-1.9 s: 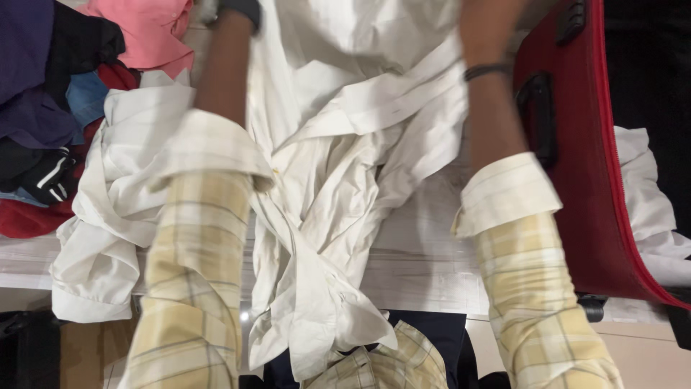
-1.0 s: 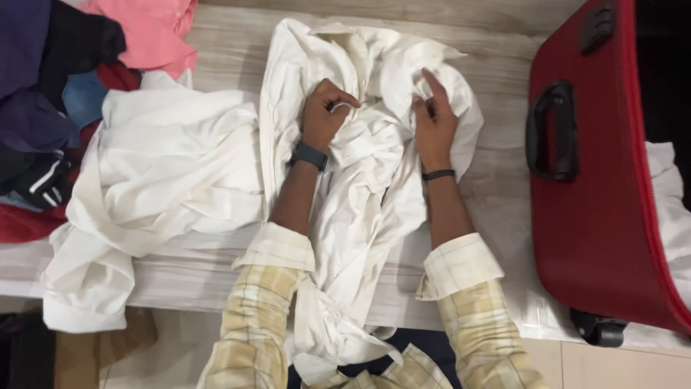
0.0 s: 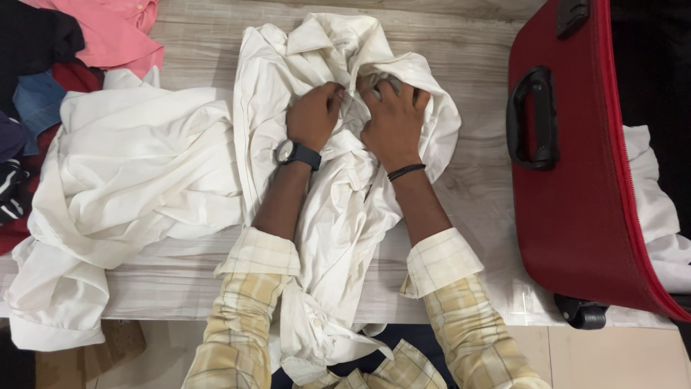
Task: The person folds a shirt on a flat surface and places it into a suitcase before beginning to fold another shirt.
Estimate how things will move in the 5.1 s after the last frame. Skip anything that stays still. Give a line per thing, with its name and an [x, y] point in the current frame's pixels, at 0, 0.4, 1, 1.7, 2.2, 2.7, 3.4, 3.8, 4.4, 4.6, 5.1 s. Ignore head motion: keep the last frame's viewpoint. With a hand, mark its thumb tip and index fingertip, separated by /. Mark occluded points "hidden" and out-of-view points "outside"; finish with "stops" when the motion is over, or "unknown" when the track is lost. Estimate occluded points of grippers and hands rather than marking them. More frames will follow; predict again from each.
left hand: [344, 99]/[341, 89] [346, 99]/[342, 92] [357, 93]/[351, 89] [359, 93]/[354, 91] [358, 95]/[355, 92] [355, 91]/[352, 91] [361, 94]/[356, 91] [359, 91]/[353, 91] [358, 101]/[356, 83] [360, 95]/[351, 60] [339, 93]/[340, 89]
right hand: [377, 118]/[364, 87] [365, 99]/[384, 79] [364, 107]/[368, 100] [374, 95]/[372, 93] [367, 100]/[372, 99] [369, 101]/[369, 93] [365, 96]/[371, 90] [365, 94]/[367, 91] [392, 88]/[391, 69] [382, 108]/[387, 83] [386, 96]/[389, 88]

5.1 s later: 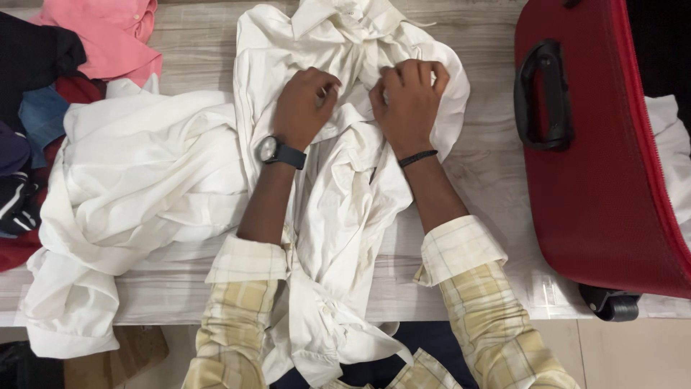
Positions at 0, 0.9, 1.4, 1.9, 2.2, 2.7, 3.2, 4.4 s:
off-white button-up shirt: [348, 168] [345, 167] [347, 165] [348, 167] [348, 168] [350, 168] [346, 169] [363, 175]
left hand: [331, 84]/[332, 80] [335, 77]/[332, 74] [335, 75]/[335, 74] [334, 75]/[335, 74] [305, 64]/[312, 63] [295, 61]/[302, 60] [290, 62]/[297, 59] [357, 82]/[358, 83]
right hand: [379, 83]/[383, 75] [375, 70]/[376, 64] [366, 85]/[366, 70] [413, 85]/[417, 71] [393, 69]/[398, 57] [421, 106]/[422, 76] [393, 126]/[386, 91] [373, 84]/[374, 81]

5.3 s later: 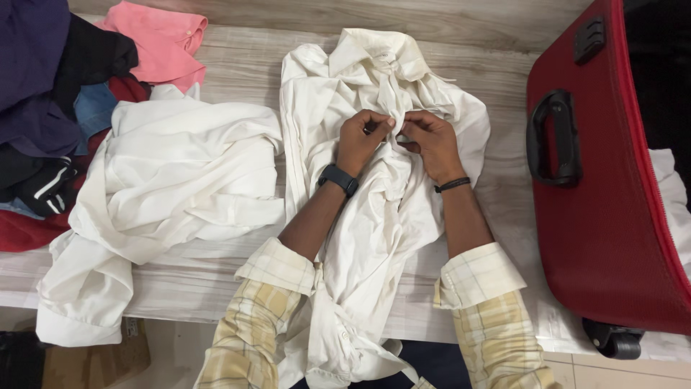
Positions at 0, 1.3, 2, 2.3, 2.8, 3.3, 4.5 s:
left hand: [391, 120]/[388, 122] [386, 119]/[380, 122] [397, 122]/[393, 120] [392, 122]/[384, 122] [390, 118]/[387, 116] [396, 94]/[386, 78] [381, 88]/[371, 73]
right hand: [405, 125]/[401, 118] [389, 128]/[396, 126] [408, 122]/[404, 123] [399, 123]/[400, 122] [409, 114]/[406, 113] [441, 115]/[437, 103] [484, 387]/[468, 326]

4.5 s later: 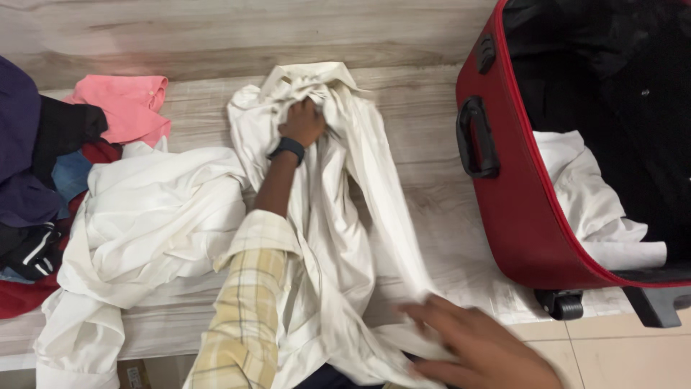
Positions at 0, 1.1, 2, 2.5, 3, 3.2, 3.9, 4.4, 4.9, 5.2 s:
off-white button-up shirt: [329, 211] [327, 206] [348, 220] [346, 220] [344, 213] [337, 209] [340, 217] [333, 220] [340, 217] [337, 216]
left hand: [323, 116]/[313, 104] [302, 351]/[300, 351] [329, 178]/[332, 155] [322, 127]/[300, 101] [288, 99]/[290, 99] [302, 123]/[305, 122] [310, 169]/[305, 134] [233, 193]/[242, 159] [282, 172]/[280, 169] [285, 173]/[281, 169]
right hand: [418, 360]/[402, 311] [378, 192]/[403, 177] [357, 319]/[348, 293] [377, 232]/[381, 222] [419, 194]/[415, 177] [339, 239]/[347, 214] [337, 246]/[347, 234] [339, 160]/[337, 152] [337, 155]/[335, 155] [333, 159]/[331, 156]

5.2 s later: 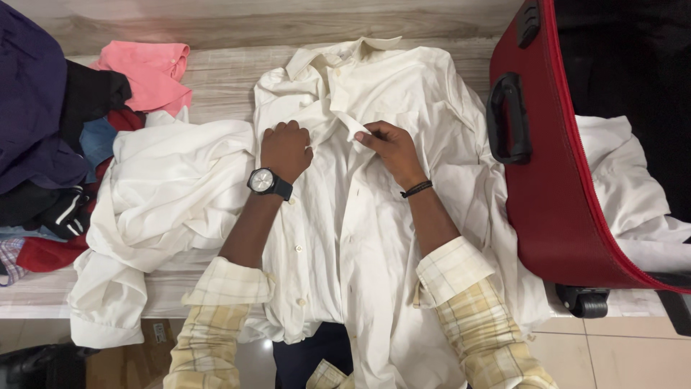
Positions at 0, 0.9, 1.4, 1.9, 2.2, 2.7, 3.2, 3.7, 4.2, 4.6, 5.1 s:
left hand: [310, 150]/[306, 146] [364, 131]/[361, 133] [361, 132]/[360, 135] [361, 136]/[361, 138] [363, 136]/[360, 139] [358, 132]/[357, 134] [359, 135]/[359, 136] [360, 131]/[359, 131] [356, 129]/[357, 133] [363, 133]/[360, 134] [362, 133]/[361, 136]
right hand: [361, 137]/[359, 134] [379, 126]/[385, 120] [369, 133]/[374, 127] [373, 139]/[371, 134] [365, 138]/[368, 132] [369, 137]/[368, 130] [366, 139]/[367, 132] [368, 136]/[372, 134] [363, 136]/[367, 134] [370, 135]/[376, 135] [378, 131]/[376, 132]

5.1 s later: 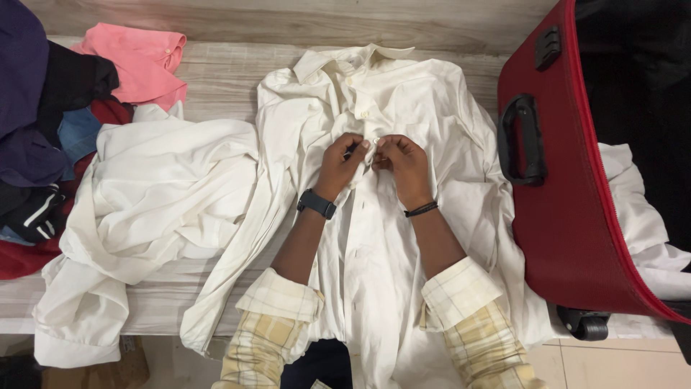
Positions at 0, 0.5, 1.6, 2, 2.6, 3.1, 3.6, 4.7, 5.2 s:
off-white button-up shirt: [367, 207] [362, 203] [357, 200] [353, 205] [357, 207] [354, 207] [353, 209] [357, 210] [371, 190]
left hand: [365, 141]/[363, 144] [343, 118]/[347, 112] [342, 151]/[339, 150] [345, 150]/[346, 149] [347, 148]/[347, 149] [350, 152]/[350, 149] [348, 154]/[347, 154] [349, 153]/[347, 151] [348, 93]/[347, 86]
right hand: [383, 140]/[380, 141] [343, 163]/[363, 161] [357, 154]/[356, 154] [352, 151]/[359, 151] [362, 153]/[357, 154] [354, 155]/[362, 155] [350, 162]/[356, 160] [364, 148]/[359, 148] [341, 157]/[357, 123]

